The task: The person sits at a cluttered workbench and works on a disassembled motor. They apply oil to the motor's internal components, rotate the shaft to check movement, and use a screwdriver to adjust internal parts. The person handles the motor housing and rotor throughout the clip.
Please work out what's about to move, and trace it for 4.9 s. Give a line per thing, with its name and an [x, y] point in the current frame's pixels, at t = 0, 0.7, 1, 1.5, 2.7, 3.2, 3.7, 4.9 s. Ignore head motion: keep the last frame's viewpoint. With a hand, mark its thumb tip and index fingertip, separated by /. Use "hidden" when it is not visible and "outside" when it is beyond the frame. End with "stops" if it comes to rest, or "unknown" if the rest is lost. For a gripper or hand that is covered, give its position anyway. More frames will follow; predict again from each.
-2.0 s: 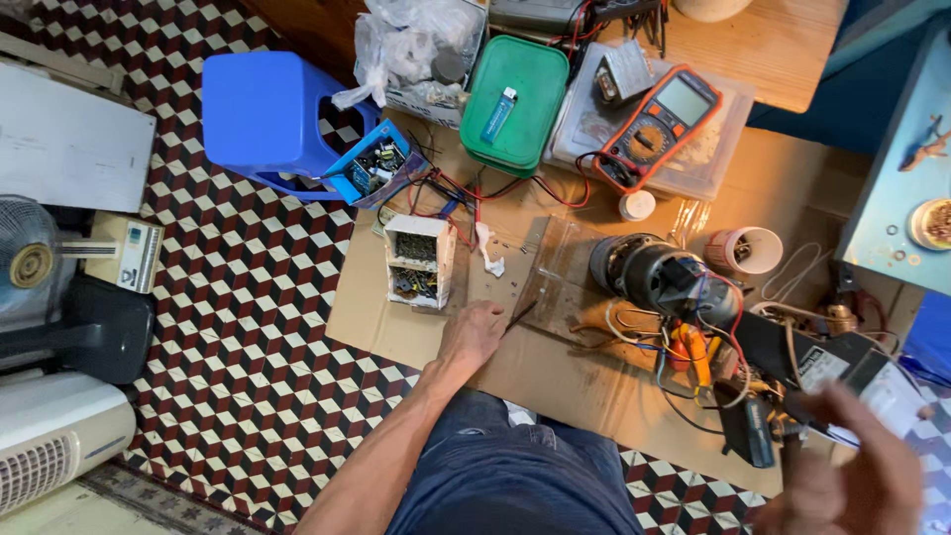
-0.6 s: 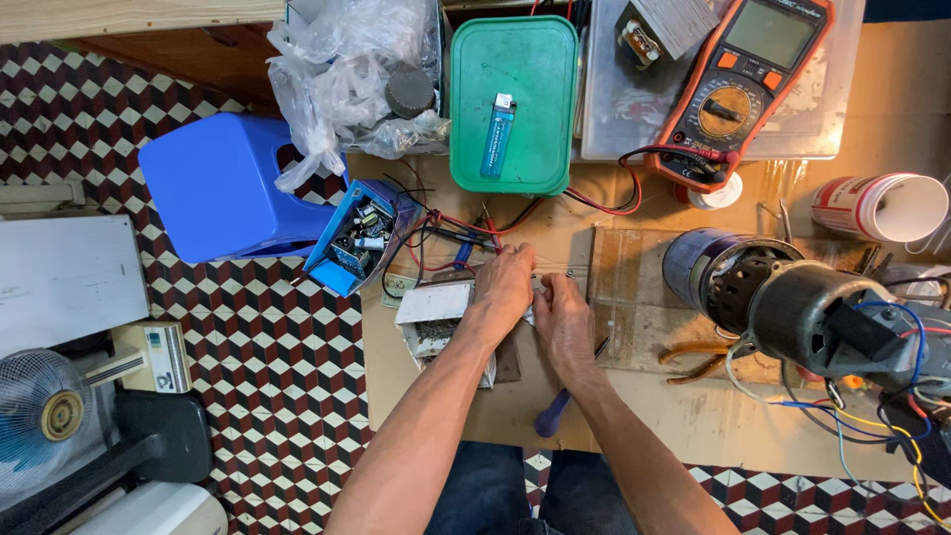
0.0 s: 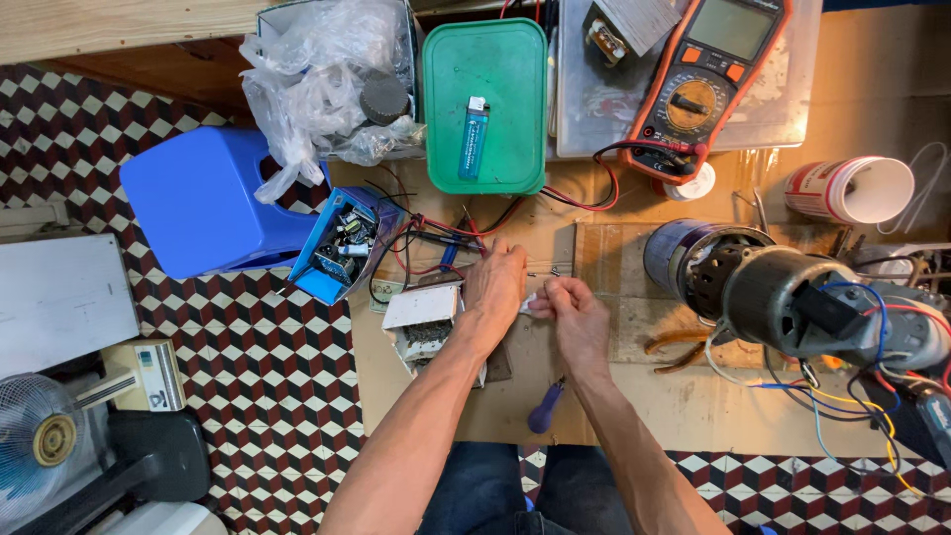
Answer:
cylindrical metal motor with black coupler: [783, 302] [783, 302] [783, 302] [783, 302] [785, 295] [765, 292] [764, 293] [784, 269]
left hand: [522, 268]/[520, 262] [596, 358]/[598, 342] [666, 431]/[676, 408] [664, 339]/[666, 326] [690, 297]/[727, 215] [662, 294]/[723, 206] [665, 301]/[717, 216] [640, 351]/[660, 344]
right hand: [550, 278]/[544, 279] [617, 344]/[601, 344] [698, 387]/[676, 380] [735, 376]/[712, 357] [767, 378]/[748, 365] [770, 373]/[753, 356] [776, 364]/[761, 348] [703, 380]/[700, 362]

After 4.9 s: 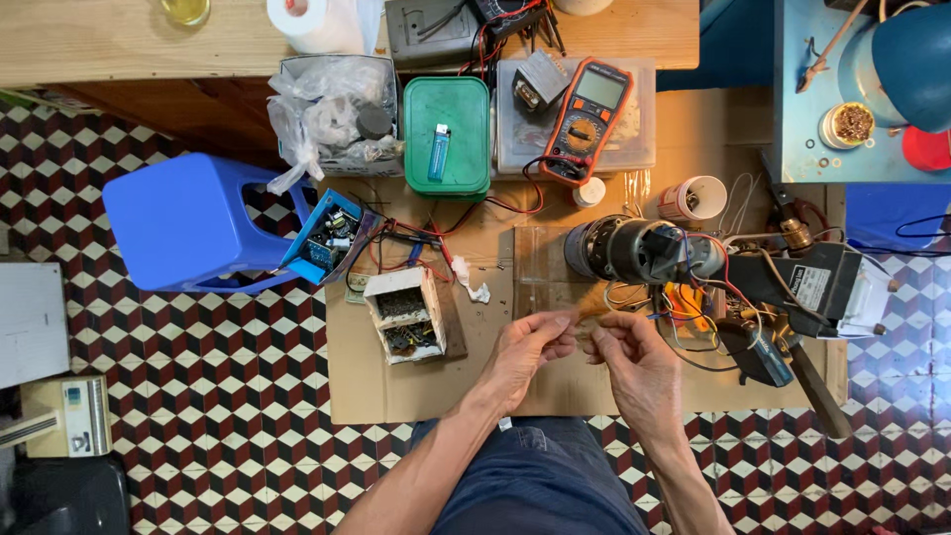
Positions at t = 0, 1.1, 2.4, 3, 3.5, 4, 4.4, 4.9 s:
left hand: [561, 318]/[576, 317] [608, 272]/[613, 269] [599, 281]/[602, 282] [577, 303]/[584, 311] [556, 323]/[572, 309] [548, 308]/[548, 310] [548, 313]/[545, 322] [570, 287]/[575, 282]
right hand: [601, 329]/[600, 320] [633, 286]/[665, 220] [629, 264]/[646, 194] [597, 321]/[602, 309] [611, 311]/[615, 301] [607, 285]/[614, 280] [607, 287]/[614, 278] [609, 313]/[625, 276]

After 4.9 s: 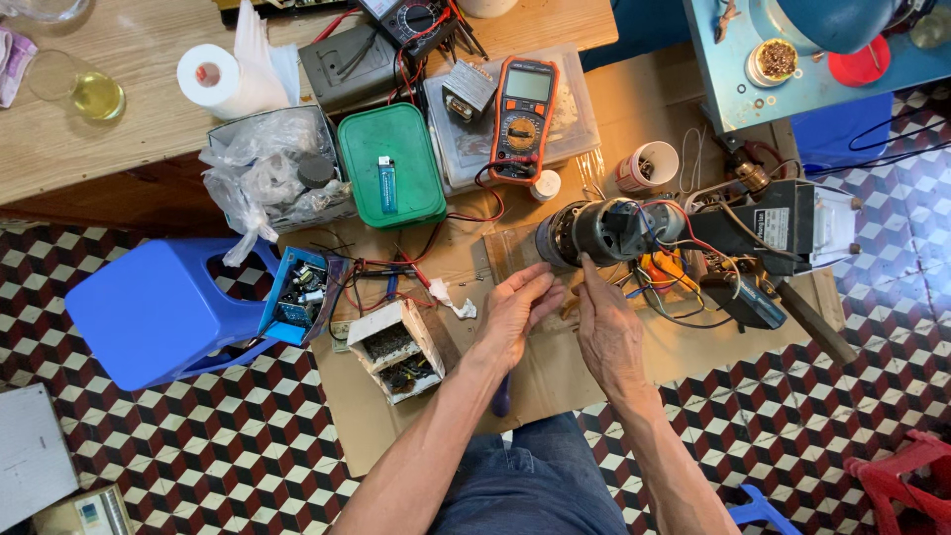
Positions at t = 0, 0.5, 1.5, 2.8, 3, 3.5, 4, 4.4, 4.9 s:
purple-handled screwdriver: [502, 392] [502, 392] [502, 392] [502, 392] [502, 392] [502, 392] [502, 392] [488, 358] [679, 335]
cylindrical metal motor with black coupler: [606, 230] [606, 230] [606, 230] [578, 210] [580, 210] [581, 208] [591, 212] [596, 222] [590, 218]
left hand: [543, 276]/[548, 270] [553, 254]/[557, 260] [517, 267]/[522, 270] [540, 238]/[547, 241] [544, 237]/[552, 242] [548, 238]/[556, 240] [565, 241]/[569, 238] [563, 252]/[568, 252] [553, 251]/[559, 249]
right hand: [585, 293]/[591, 254] [683, 367]/[705, 339] [731, 245]/[722, 244] [573, 281]/[564, 235] [573, 281]/[565, 236] [577, 280]/[564, 234] [532, 390]/[533, 380] [487, 379]/[505, 366] [714, 360]/[718, 331]

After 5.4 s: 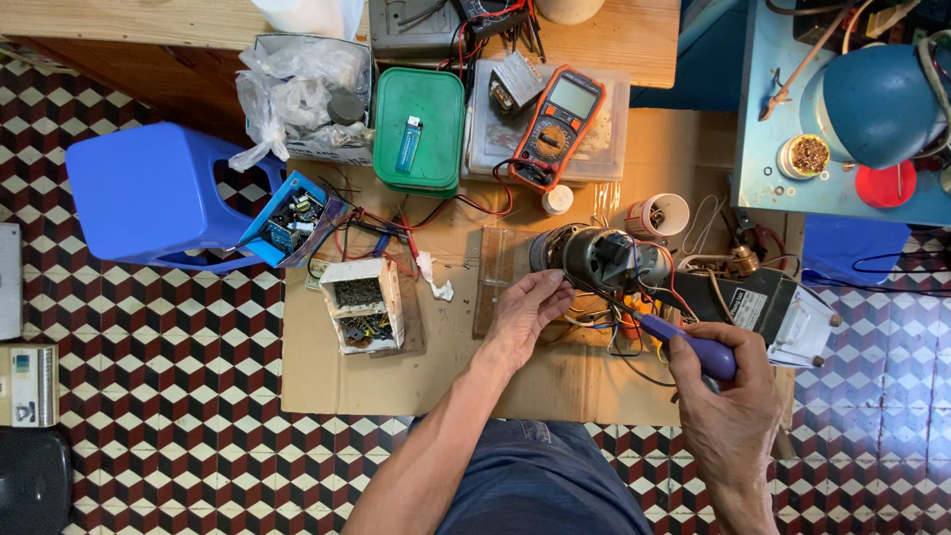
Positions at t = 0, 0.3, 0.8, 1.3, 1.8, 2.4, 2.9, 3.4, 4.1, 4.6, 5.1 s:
purple-handled screwdriver: [654, 325] [649, 327] [645, 323] [642, 301] [635, 282] [634, 279] stops
right hand: [675, 342]/[694, 334] [670, 343]/[689, 335] [670, 338]/[688, 333] [654, 327]/[655, 305] [652, 278]/[676, 259] [645, 288]/[662, 249] [652, 292]/[648, 266] [643, 286]/[662, 254] [649, 272]/[667, 247] [659, 267]/[686, 248] [638, 280]/[661, 244]

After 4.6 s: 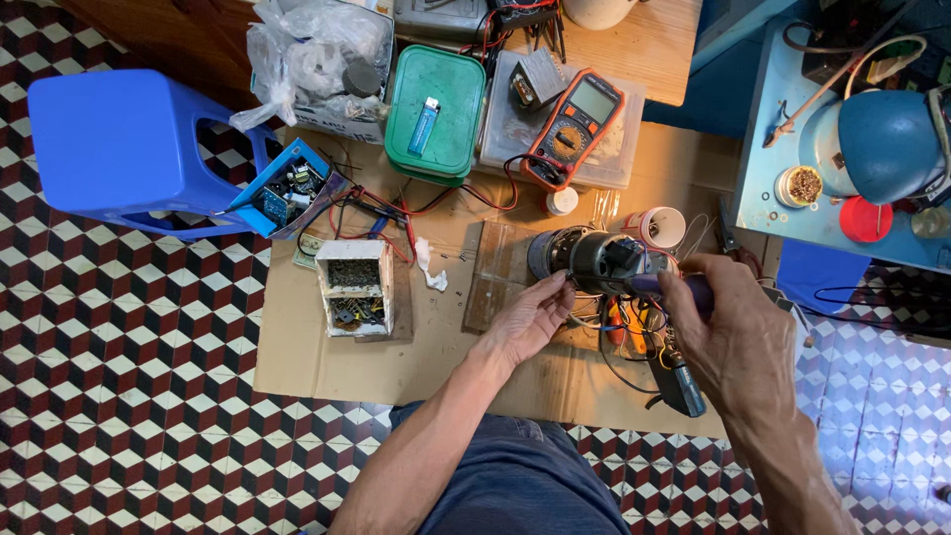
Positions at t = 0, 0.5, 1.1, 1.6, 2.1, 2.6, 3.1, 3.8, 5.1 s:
purple-handled screwdriver: [639, 282] [641, 286] [636, 285] [639, 285] [635, 281] [599, 329] [529, 355] [523, 346] [641, 322]
left hand: [558, 277]/[564, 276] [559, 277]/[565, 273] [559, 277]/[564, 274] [559, 277]/[564, 274] [558, 275]/[561, 273] [469, 308]/[473, 302] [456, 306]/[453, 291] [451, 290]/[449, 281] [510, 282]/[524, 274]
right hand: [670, 283]/[694, 267] [652, 294]/[674, 261] [659, 291]/[687, 296] [650, 299]/[681, 280] [645, 292]/[673, 266] [633, 338]/[656, 329] [542, 367]/[560, 368] [521, 354]/[536, 354] [692, 323]/[717, 321]

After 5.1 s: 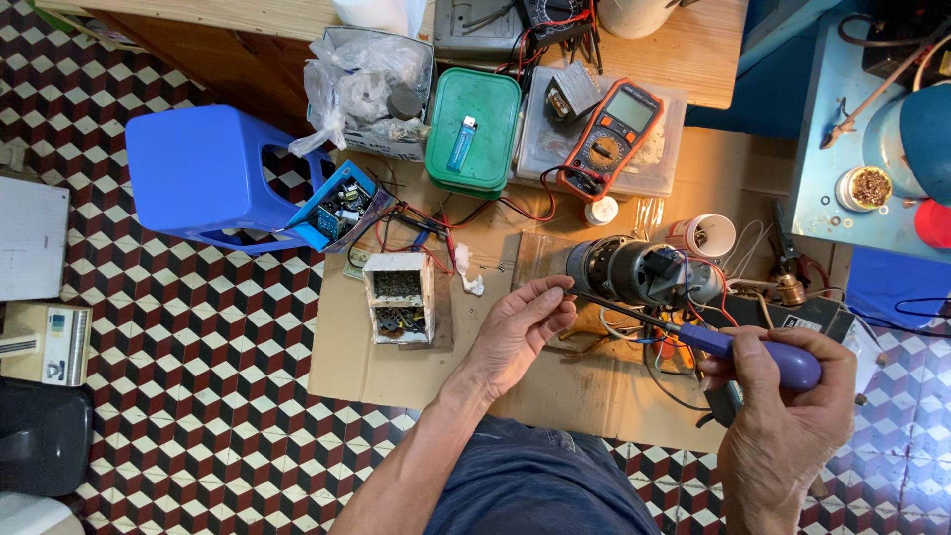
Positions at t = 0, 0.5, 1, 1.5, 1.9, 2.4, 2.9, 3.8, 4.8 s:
purple-handled screwdriver: [691, 336] [699, 345] [740, 358] [764, 338] [768, 292] [737, 276] [721, 271] [712, 264] [697, 246]
left hand: [551, 294]/[566, 285] [557, 298]/[572, 291] [600, 286]/[606, 266] [620, 265]/[633, 248] [597, 241]/[596, 224] [612, 242]/[607, 227] stops
right hand: [748, 337]/[778, 336] [754, 345]/[781, 342] [768, 374]/[777, 354] [805, 353]/[802, 344] [796, 298]/[805, 289] [751, 277]/[753, 274] [732, 268]/[735, 264] [711, 262]/[720, 258] [708, 251]/[742, 221]

